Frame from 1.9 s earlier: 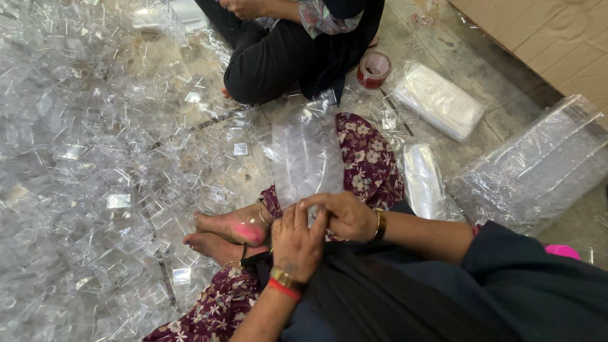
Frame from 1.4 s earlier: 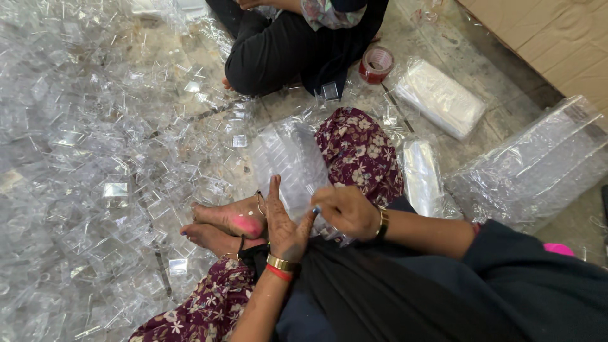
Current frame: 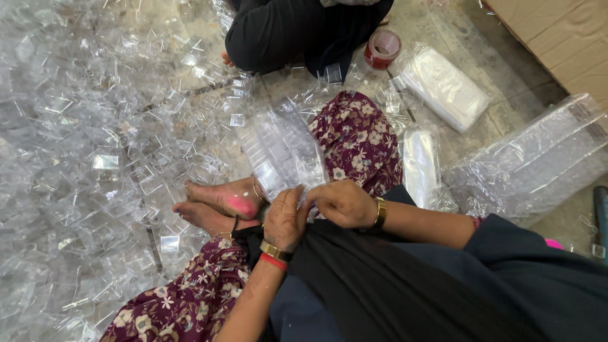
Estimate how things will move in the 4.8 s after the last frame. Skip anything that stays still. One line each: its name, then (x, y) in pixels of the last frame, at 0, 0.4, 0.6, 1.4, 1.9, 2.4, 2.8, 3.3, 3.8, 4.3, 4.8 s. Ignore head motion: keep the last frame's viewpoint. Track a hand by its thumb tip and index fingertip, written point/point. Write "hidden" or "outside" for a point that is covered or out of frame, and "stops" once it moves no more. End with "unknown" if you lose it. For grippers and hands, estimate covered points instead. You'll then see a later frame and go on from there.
clear plastic bag packed with clear boxes: (285, 157) (273, 157) (271, 159) (283, 159) (279, 163) (275, 164) (274, 165) (228, 178) (247, 186) (233, 180) (225, 179)
left hand: (309, 202)/(299, 187) (317, 200)/(309, 199) (312, 197)/(304, 190) (309, 189)/(290, 172) (306, 204)/(301, 202) (297, 202)/(295, 187) (293, 185)/(295, 164) (286, 176)/(311, 181) (284, 180)/(306, 188) (283, 204)/(273, 182) (273, 207)/(270, 195)
right hand: (318, 205)/(310, 202) (316, 189)/(309, 186) (315, 207)/(308, 203) (330, 202)/(317, 195) (328, 190)/(317, 180) (322, 201)/(308, 191) (337, 179)/(322, 171) (298, 192)/(288, 189) (309, 179)/(299, 171) (293, 221)/(280, 222) (282, 229)/(268, 230)

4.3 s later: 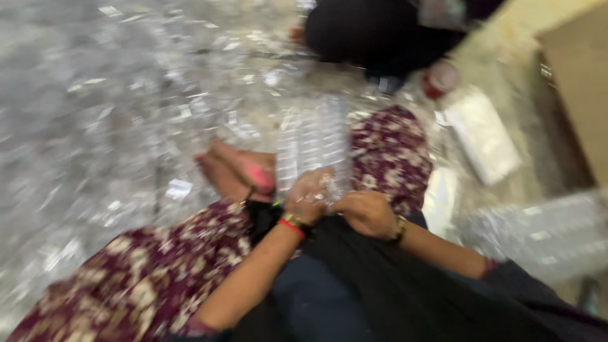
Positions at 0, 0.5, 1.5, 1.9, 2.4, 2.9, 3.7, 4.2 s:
clear plastic bag packed with clear boxes: (313, 152) (314, 147) (303, 108) (208, 137) (329, 115) outside (524, 243) (509, 213)
left hand: (335, 193)/(334, 168) (327, 192)/(330, 180) (293, 92)/(296, 80) (270, 127)/(276, 119) (218, 170)/(220, 152) (246, 169)/(254, 153) (228, 180)/(232, 166) (265, 213)/(261, 216)
right hand: (346, 213)/(336, 209) (339, 216)/(329, 212) (312, 97)/(308, 87) (290, 125)/(290, 110) (411, 151)/(441, 123) outside (461, 229)/(498, 206) (300, 199)/(294, 190)

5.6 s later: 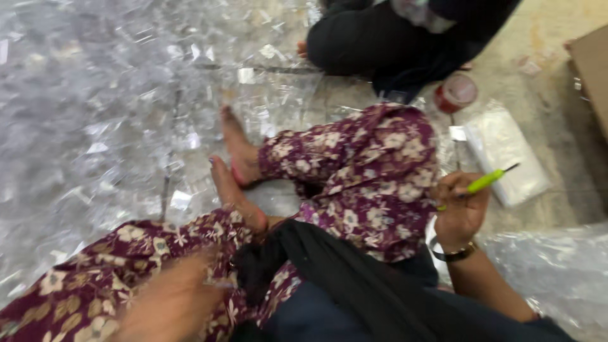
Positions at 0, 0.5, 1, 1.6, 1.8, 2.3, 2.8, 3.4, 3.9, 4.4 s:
lime green cutter knife: (483, 182) (529, 245) (440, 232) (385, 244) (380, 224) (377, 205) (325, 165) (262, 108) (256, 99) (260, 100)
small clear plastic box: hidden hidden hidden hidden hidden hidden outside (243, 129) (230, 98) (230, 97)
left hand: (226, 258)/(227, 263) (348, 206)/(346, 209) (299, 248)/(296, 248) (280, 245)/(276, 244) (269, 249)/(264, 249) (216, 259)/(208, 260) (5, 269)/outside (252, 136)/(231, 103) (198, 77)/(219, 79) (202, 68)/(234, 85)
right hand: (458, 188)/(457, 186) (502, 257)/(501, 226) (410, 232)/(416, 224) (380, 254)/(375, 243) (376, 239)/(372, 234) (371, 218)/(368, 216) (318, 178)/(317, 175) (250, 117)/(246, 114) (255, 88)/(246, 89) (255, 109)/(254, 102)

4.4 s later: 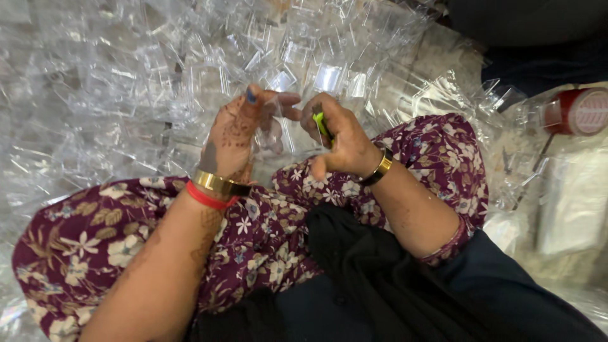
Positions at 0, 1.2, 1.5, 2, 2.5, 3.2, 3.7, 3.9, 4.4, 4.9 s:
lime green cutter knife: (323, 127) (320, 120) (328, 128) (340, 139) (336, 139) (357, 103) (335, 116) (305, 129) (302, 100) (308, 107)
small clear plastic box: (283, 128) (285, 118) (306, 77) (303, 87) (296, 86) hidden hidden hidden hidden hidden
small clear plastic box: hidden hidden hidden hidden hidden hidden (284, 119) (255, 122) (261, 104) (272, 108)
left hand: (252, 89)/(292, 100) (305, 148)/(277, 80) (317, 103)/(284, 48) (319, 106)/(290, 64) (304, 101)/(286, 85) (287, 131)/(277, 107) (287, 138)/(261, 96) (280, 140)/(236, 87) (248, 102)/(224, 49) (285, 125)/(263, 62)
right hand: (319, 170)/(311, 121) (308, 140)/(313, 111) (322, 88)/(325, 98) (320, 94)/(311, 93) (335, 81)/(325, 97) (347, 61)/(343, 75) (306, 114)/(309, 94) (279, 130)/(270, 119) (299, 92)/(287, 87) (308, 144)/(294, 105)

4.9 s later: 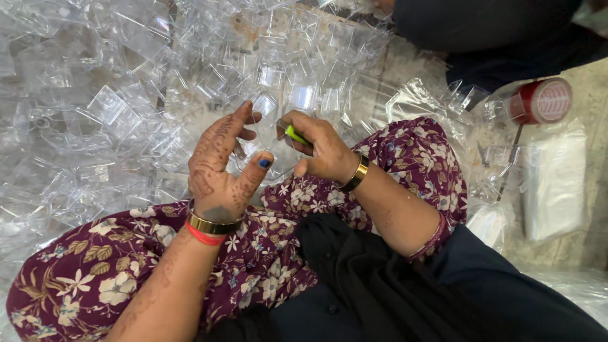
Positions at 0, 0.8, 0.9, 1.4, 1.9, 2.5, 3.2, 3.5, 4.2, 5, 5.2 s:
lime green cutter knife: (295, 136) (292, 150) (294, 147) (305, 135) (303, 135) (304, 129) (300, 152) (305, 137) (314, 118) (330, 104) (326, 109)
small clear plastic box: (261, 143) (259, 135) (264, 137) (269, 144) (272, 147) (266, 140) (263, 128) (264, 137) (270, 128) (266, 172) (271, 178)
left hand: (275, 158)/(248, 103) (272, 162)/(235, 104) (259, 150)/(242, 103) (293, 178)/(254, 107) (296, 179)/(257, 109) (291, 172)/(250, 106) (275, 153)/(240, 101) (235, 125)/(240, 116) (262, 138)/(243, 123) (282, 176)/(260, 149) (278, 179)/(259, 156)
right hand: (299, 173)/(282, 135) (287, 159)/(303, 155) (292, 155)/(302, 152) (298, 170)/(300, 137) (298, 179)/(297, 133) (291, 172)/(297, 129) (285, 155)/(299, 152) (288, 156)/(282, 120) (296, 129)/(288, 110) (311, 94)/(313, 79) (305, 109)/(314, 75)

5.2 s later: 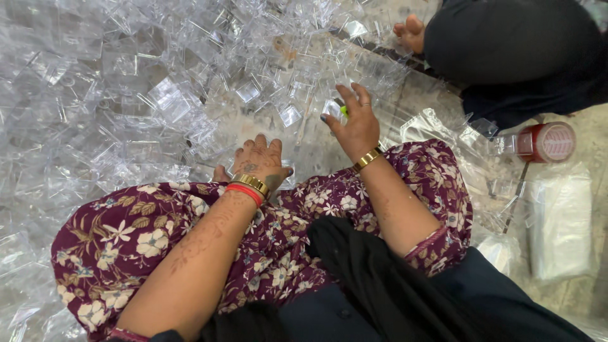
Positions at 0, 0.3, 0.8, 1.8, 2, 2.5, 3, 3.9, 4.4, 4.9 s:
lime green cutter knife: (344, 111) (344, 114) (316, 152) (314, 121) (317, 121) (325, 134) (320, 145) (319, 148) (313, 149) (314, 153)
small clear plastic box: hidden hidden (265, 142) (293, 140) (295, 139) (294, 127) (292, 154) (286, 145) (281, 145) (278, 144)
left hand: (291, 173)/(276, 150) (292, 167)/(278, 135) (279, 159)/(245, 104) (270, 108)/(293, 109) (276, 110)/(299, 114) (295, 130)/(282, 97) (308, 172)/(287, 122) (307, 167)/(280, 123) (304, 166)/(274, 121) (293, 154)/(265, 113)
right hand: (325, 109)/(337, 79) (326, 116)/(338, 85) (292, 158)/(294, 136) (320, 156)/(304, 122) (320, 162)/(309, 123) (309, 139)/(322, 138) (308, 179)/(316, 143) (310, 173)/(312, 146) (299, 167)/(311, 149) (300, 159)/(312, 155)

